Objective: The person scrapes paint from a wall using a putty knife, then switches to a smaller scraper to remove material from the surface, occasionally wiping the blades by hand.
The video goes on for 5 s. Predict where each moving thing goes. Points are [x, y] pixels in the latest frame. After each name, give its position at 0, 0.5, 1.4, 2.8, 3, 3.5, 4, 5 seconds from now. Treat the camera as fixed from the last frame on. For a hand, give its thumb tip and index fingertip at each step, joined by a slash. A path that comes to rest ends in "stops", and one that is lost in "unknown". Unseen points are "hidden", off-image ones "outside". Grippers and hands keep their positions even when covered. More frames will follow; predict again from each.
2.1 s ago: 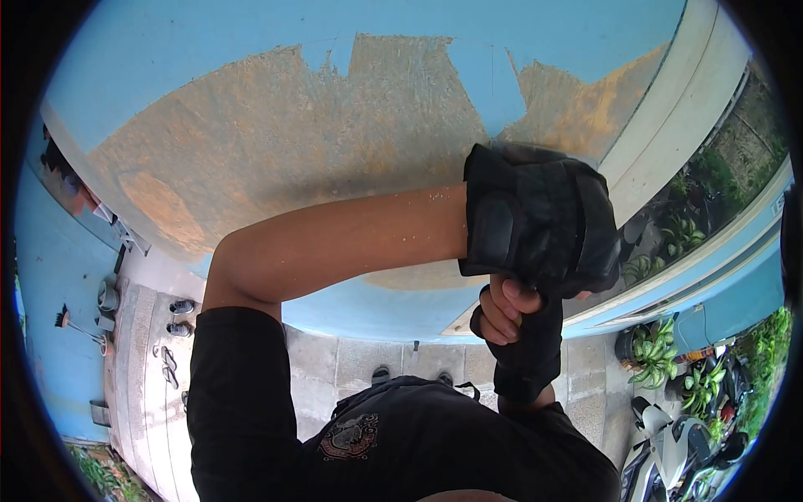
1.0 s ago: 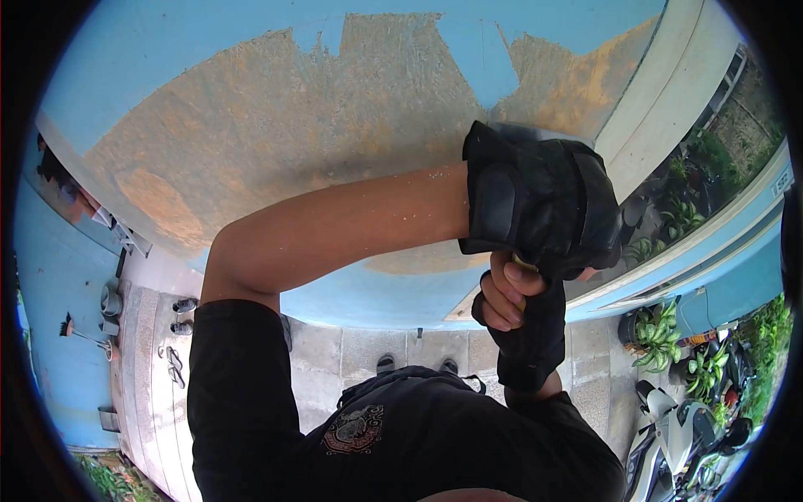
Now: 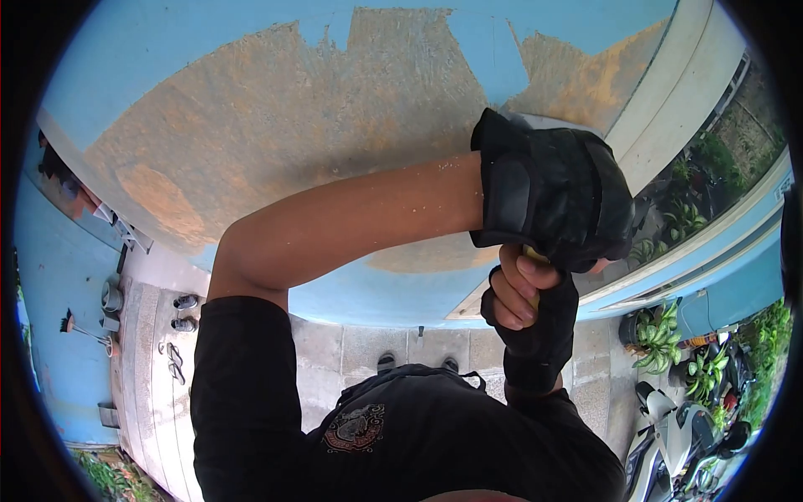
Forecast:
left hand: [590, 254]/[594, 247] [596, 259]/[598, 258] [612, 256]/[602, 264] [600, 235]/[602, 229] [598, 238]/[608, 232] [599, 244]/[602, 233] [599, 240]/[593, 234] [596, 248]/[593, 244]

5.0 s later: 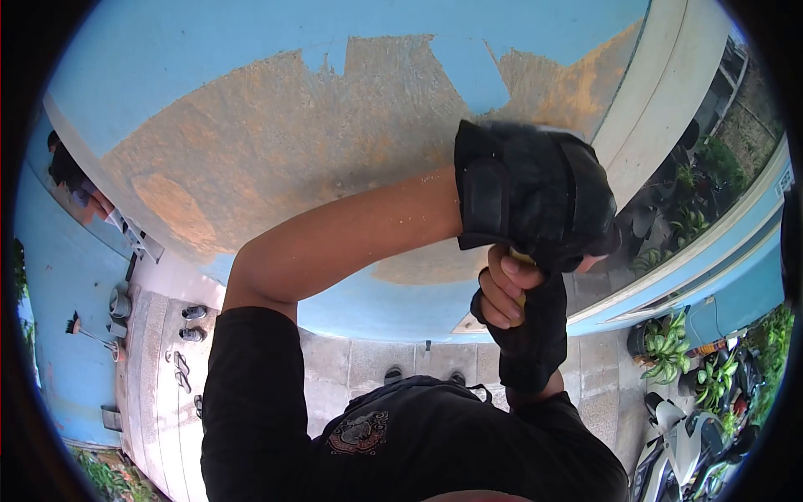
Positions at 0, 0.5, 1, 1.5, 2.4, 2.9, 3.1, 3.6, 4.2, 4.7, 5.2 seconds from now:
wide putty knife with wooden handle: [524, 198] [528, 194] [540, 214] [466, 218] [511, 217] [515, 200] [520, 192] [521, 191] [519, 179] [523, 188] [525, 181]
left hand: [583, 250]/[581, 247] [575, 252]/[583, 237] [415, 294]/[424, 292] [377, 309]/[384, 311] [545, 266]/[547, 246] [579, 241]/[573, 227] [583, 229]/[579, 217] [584, 214]/[578, 208] [578, 226]/[585, 217] [584, 230]/[591, 221] [583, 219]/[587, 210]
right hand: [512, 258]/[516, 278] [512, 252]/[519, 275] [516, 273]/[524, 231] [451, 272]/[488, 229] [512, 262]/[504, 256] [517, 248]/[517, 263] [526, 240]/[525, 261] [516, 244]/[512, 252] [514, 223]/[516, 253] [522, 243]/[528, 270] [521, 229]/[526, 257]

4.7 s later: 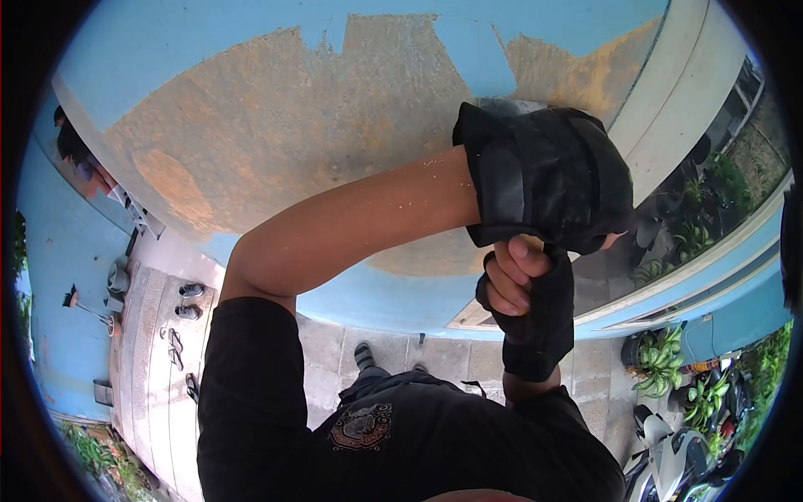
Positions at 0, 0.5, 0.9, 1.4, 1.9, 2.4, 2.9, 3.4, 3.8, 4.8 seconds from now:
left hand: [588, 233]/[597, 224] [588, 222]/[592, 212] [589, 231]/[590, 220] [584, 228]/[584, 214] [589, 228]/[593, 215] [586, 233]/[596, 222] [582, 242]/[593, 238] [582, 231]/[589, 225] [586, 238]/[595, 230] [588, 249]/[596, 242]
right hand: [522, 241]/[526, 270] [522, 225]/[525, 256] [513, 240]/[521, 276] [501, 225]/[511, 262] [507, 229]/[510, 254] [512, 227]/[513, 257] [512, 228]/[517, 255] [508, 226]/[512, 264] [505, 235]/[508, 269] [514, 233]/[513, 263]

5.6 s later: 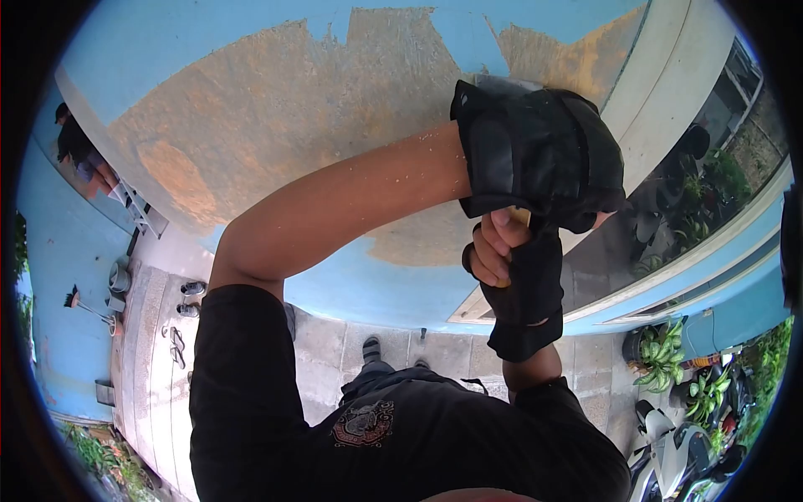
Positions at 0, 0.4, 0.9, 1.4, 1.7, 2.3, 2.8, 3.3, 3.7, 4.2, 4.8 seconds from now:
wide putty knife with wooden handle: [516, 158] [517, 157] [515, 157] [511, 163] [510, 159] [522, 148] [509, 159] [508, 157] [516, 143] [505, 203] [423, 324]
left hand: [583, 210]/[591, 202] [580, 207]/[586, 202] [576, 208]/[586, 201] [574, 215]/[583, 209] [574, 208]/[583, 200] [588, 208]/[599, 197] [571, 200]/[576, 191] [577, 207]/[584, 203] [586, 207]/[593, 203] [556, 250]/[565, 242] [399, 330]/[414, 321]
right hand: [505, 205]/[510, 235] [503, 209]/[503, 240] [499, 203]/[502, 226] [492, 208]/[497, 234] [496, 213]/[498, 231] [506, 196]/[508, 227] [496, 199]/[494, 218] [497, 205]/[502, 233] [502, 201]/[508, 231] [490, 256]/[495, 271] [416, 337]/[415, 309]

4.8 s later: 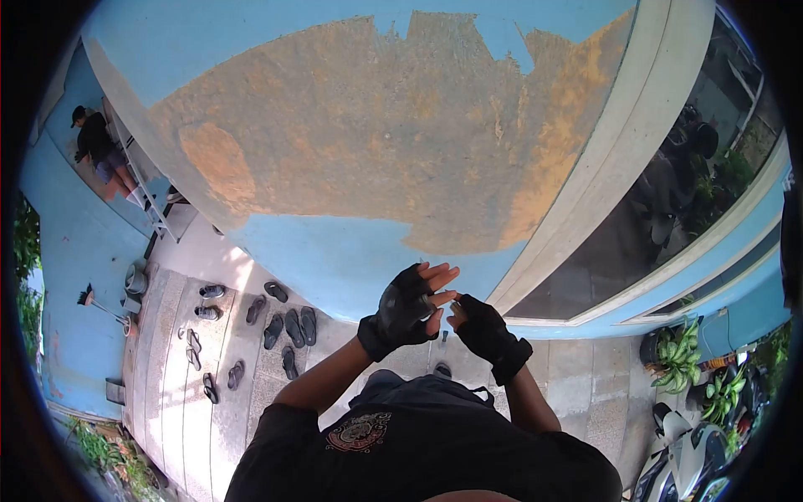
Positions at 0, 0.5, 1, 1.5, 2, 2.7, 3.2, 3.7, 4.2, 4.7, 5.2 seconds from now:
wide putty knife with wooden handle: [457, 309] [403, 323] [396, 381] [470, 406] [424, 369] [430, 344] stops
narrow scraper with black handle: [444, 338] [444, 338] [444, 338] [444, 338] [444, 338] [444, 338] [444, 338] [444, 338] [445, 343] [441, 375] [439, 394]
left hand: [439, 306]/[455, 294] [362, 357]/[373, 354] [357, 418]/[367, 412] [421, 428]/[423, 425] [407, 397]/[410, 393] [395, 387]/[396, 381] [395, 399]/[396, 393] [403, 393]/[403, 387] [401, 370]/[402, 366] [394, 395]/[396, 395] [426, 393]/[432, 387]
right hand: [451, 319]/[450, 292] [394, 352]/[405, 330] [393, 401]/[394, 391] [463, 419]/[467, 414] [430, 372]/[432, 369] [429, 343]/[429, 341] [424, 337]/[428, 330] [447, 340]/[451, 336] [445, 332]/[448, 333] [450, 372]/[453, 377] [445, 414]/[443, 407]

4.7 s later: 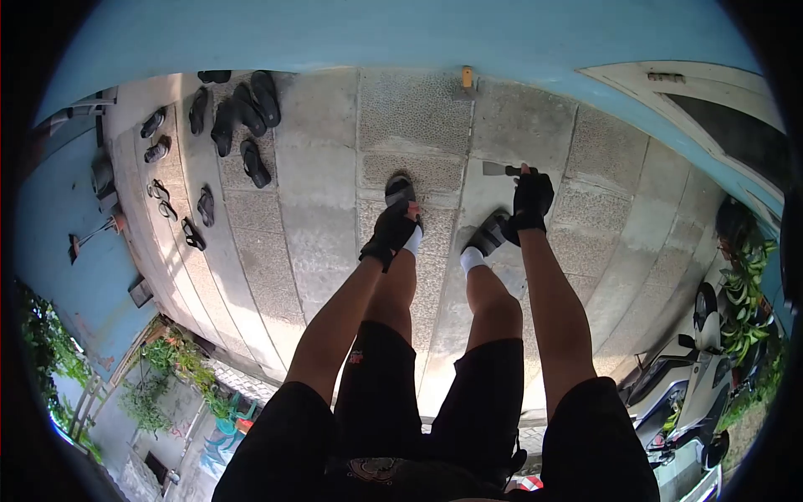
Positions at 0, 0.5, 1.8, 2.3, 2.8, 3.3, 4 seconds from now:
narrow scraper with black handle: [507, 169] [561, 414] hidden hidden hidden hidden hidden
left hand: [412, 208]/[416, 205] [517, 395]/[541, 367] unknown
right hand: [523, 167]/[527, 175] [552, 433]/[550, 399] unknown

